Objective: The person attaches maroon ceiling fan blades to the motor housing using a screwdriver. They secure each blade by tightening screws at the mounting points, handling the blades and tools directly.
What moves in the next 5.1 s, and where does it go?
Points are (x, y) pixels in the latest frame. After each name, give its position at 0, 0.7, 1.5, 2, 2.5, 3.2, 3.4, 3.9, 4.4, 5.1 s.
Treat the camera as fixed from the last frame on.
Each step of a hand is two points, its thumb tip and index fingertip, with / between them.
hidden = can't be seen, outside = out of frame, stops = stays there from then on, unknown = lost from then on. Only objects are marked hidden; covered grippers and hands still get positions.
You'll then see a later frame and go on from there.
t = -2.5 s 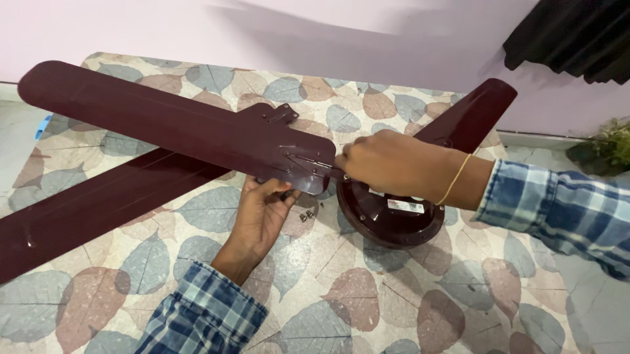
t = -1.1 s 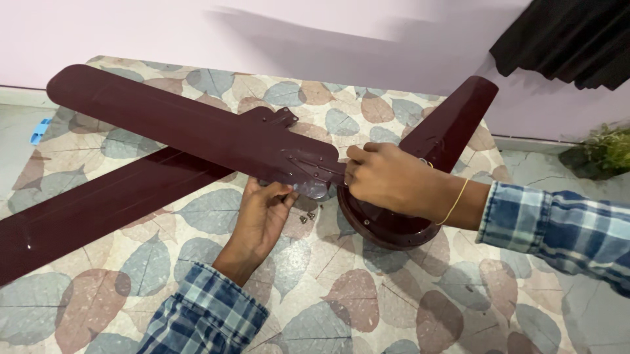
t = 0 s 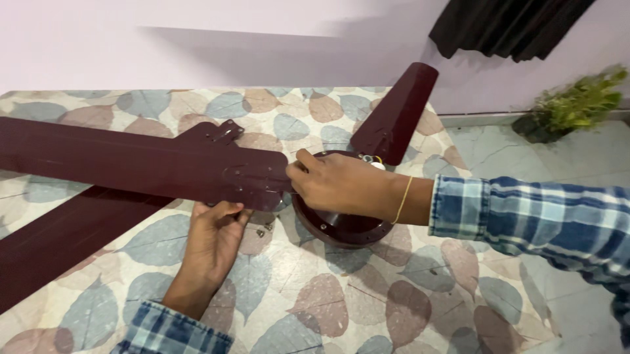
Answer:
maroon fan blade: (123, 162) (130, 166) (133, 167) (136, 168) (117, 171) (105, 168) stops
right hand: (320, 181)/(315, 172) (315, 191)/(317, 185) (321, 181)/(309, 171) (319, 190)/(320, 181) (318, 178)/(314, 167) (317, 188)/(299, 176) (320, 189)/(293, 176) (322, 185)/(313, 179) (312, 187)/(292, 171) (324, 184)/(299, 178)

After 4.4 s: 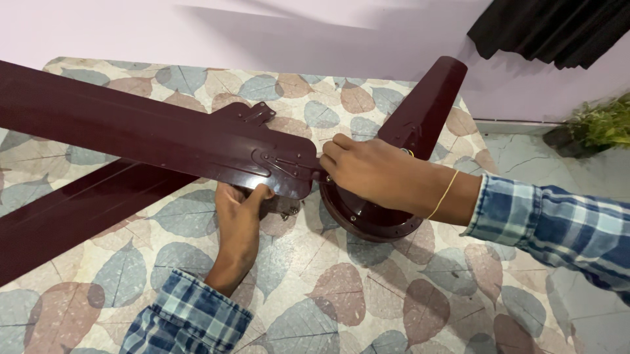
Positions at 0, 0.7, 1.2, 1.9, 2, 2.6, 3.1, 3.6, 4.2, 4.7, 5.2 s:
maroon fan blade: (153, 132) (154, 130) (151, 131) (154, 135) (153, 134) (153, 136) (155, 136) (150, 142) (132, 159) (108, 203) (119, 201)
small screwdriver: hidden hidden hidden hidden hidden hidden hidden hidden (285, 208) (356, 169) (402, 115)
small metal screw: (328, 178) hidden hidden (328, 175) (328, 172) (330, 177) hidden hidden hidden (293, 195) (293, 195)
left hand: (268, 184)/(259, 172) (267, 184)/(260, 175) (266, 184)/(257, 170) (266, 184)/(257, 172) (266, 184)/(257, 172) (266, 184)/(259, 174) (266, 188)/(258, 176) (263, 185)/(250, 169) (256, 183)/(237, 180) (252, 179)/(233, 158) (229, 170)/(254, 173)
right hand: (350, 173)/(331, 156) (362, 172)/(337, 164) (358, 174)/(338, 162) (341, 179)/(336, 179) (338, 176)/(332, 178) (356, 176)/(338, 176) (327, 185)/(335, 177) (317, 194)/(321, 186) (307, 225)/(302, 217) (318, 145)/(320, 146) (398, 110)/(382, 111)

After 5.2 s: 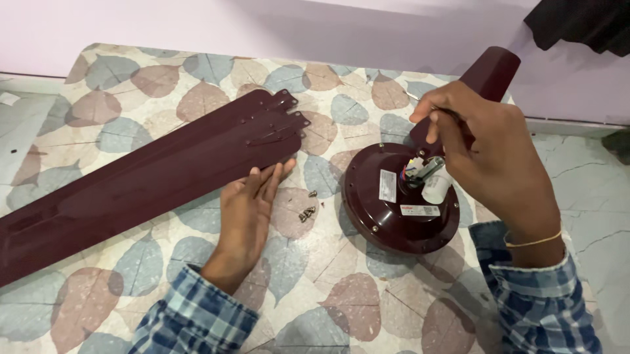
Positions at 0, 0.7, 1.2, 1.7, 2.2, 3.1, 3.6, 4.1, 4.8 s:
maroon fan blade: (148, 194) (121, 221) stops
maroon fan blade: (479, 87) (479, 87) (469, 104) (418, 71) (348, 68) (348, 68) (348, 68) (324, 71) (207, 154)
round maroon fan motor housing: (401, 198) (401, 198) (403, 201) (414, 207) stops
small screwdriver: (443, 120) hidden hidden hidden (445, 146) hidden hidden hidden (409, 152)
left hand: (254, 165)/(279, 170) (270, 164)/(290, 160) (370, 250)/(391, 213) (367, 282)/(412, 254) (393, 297)/(431, 260) (388, 295)/(425, 274) (335, 156)/(323, 141) (348, 145)/(341, 148) (297, 192)/(298, 196)
right hand: (439, 115)/(420, 114) (516, 100)/(513, 110) (455, 135)/(479, 154) (434, 114)/(441, 122) (425, 133)/(413, 150) (422, 166)/(418, 162) (417, 171)/(412, 167) (414, 177)/(410, 175) (415, 155)/(411, 147)

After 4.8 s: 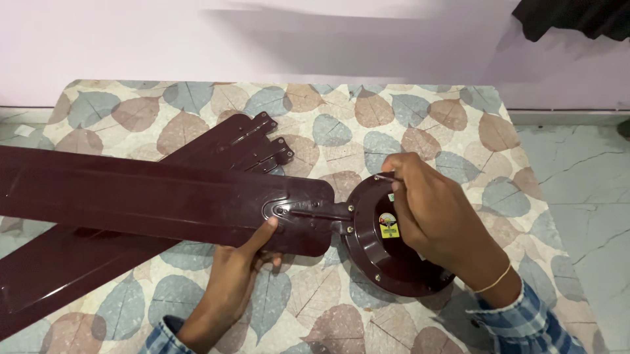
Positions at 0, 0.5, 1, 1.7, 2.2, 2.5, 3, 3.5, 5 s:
maroon fan blade: (162, 201) (182, 205) (164, 210) (183, 203) (192, 203) (191, 203) (177, 202) (145, 208) (123, 215)
small screwdriver: (386, 178) (395, 189) (383, 177) (377, 181) (371, 185) (370, 186) (366, 199) (358, 203) hidden
left hand: (274, 222)/(276, 225) (278, 226)/(274, 228) (278, 228)/(277, 215) stops
right hand: (392, 181)/(387, 173) (374, 204)/(372, 190) (373, 189)/(373, 180) (367, 191)/(372, 186) (361, 192)/(367, 189) (363, 195)/(368, 187) (368, 199)/(369, 195) (383, 208)/(370, 203) (371, 216)/(373, 213)

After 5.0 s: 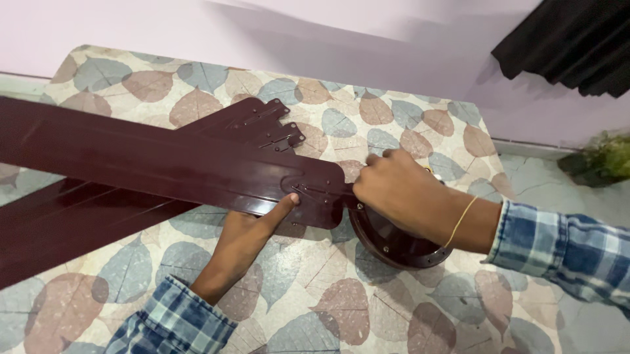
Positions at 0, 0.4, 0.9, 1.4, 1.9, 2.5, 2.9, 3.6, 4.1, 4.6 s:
maroon fan blade: (169, 165) (163, 161) (160, 162) (161, 168) (172, 167) (190, 159) (191, 163) (185, 160) (181, 162) (180, 165)
small screwdriver: hidden hidden hidden hidden hidden hidden (388, 181) (383, 174) (371, 175) (368, 176)
right hand: (380, 198)/(382, 195) (376, 203)/(380, 200) (374, 199)/(378, 191) (385, 196)/(383, 188) (380, 181)/(374, 165) (381, 191)/(383, 186) (384, 174)/(390, 163) (381, 171)/(386, 162) (372, 177)/(374, 165) (374, 181)/(372, 175)

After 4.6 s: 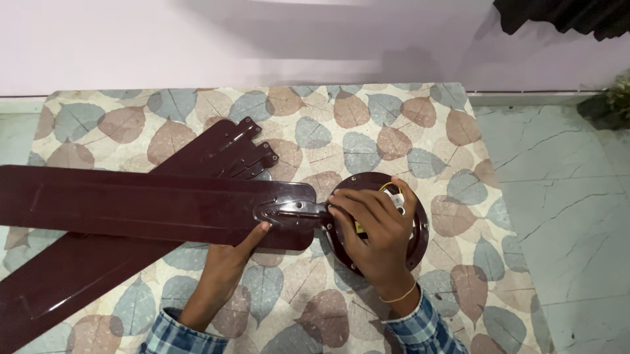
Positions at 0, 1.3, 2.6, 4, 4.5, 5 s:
maroon fan blade: (153, 207) (148, 206) (155, 190) (188, 159) (193, 160) (193, 160)
left hand: (264, 227)/(263, 215) (265, 228)/(265, 218) (248, 222)/(253, 205) (254, 232)/(249, 194) (254, 235)/(242, 199) (252, 233)/(247, 192)
right hand: (338, 206)/(334, 202) (327, 211)/(334, 210) (341, 223)/(330, 203) (326, 207)/(334, 199) (330, 209)/(325, 199) (297, 249)/(304, 246)

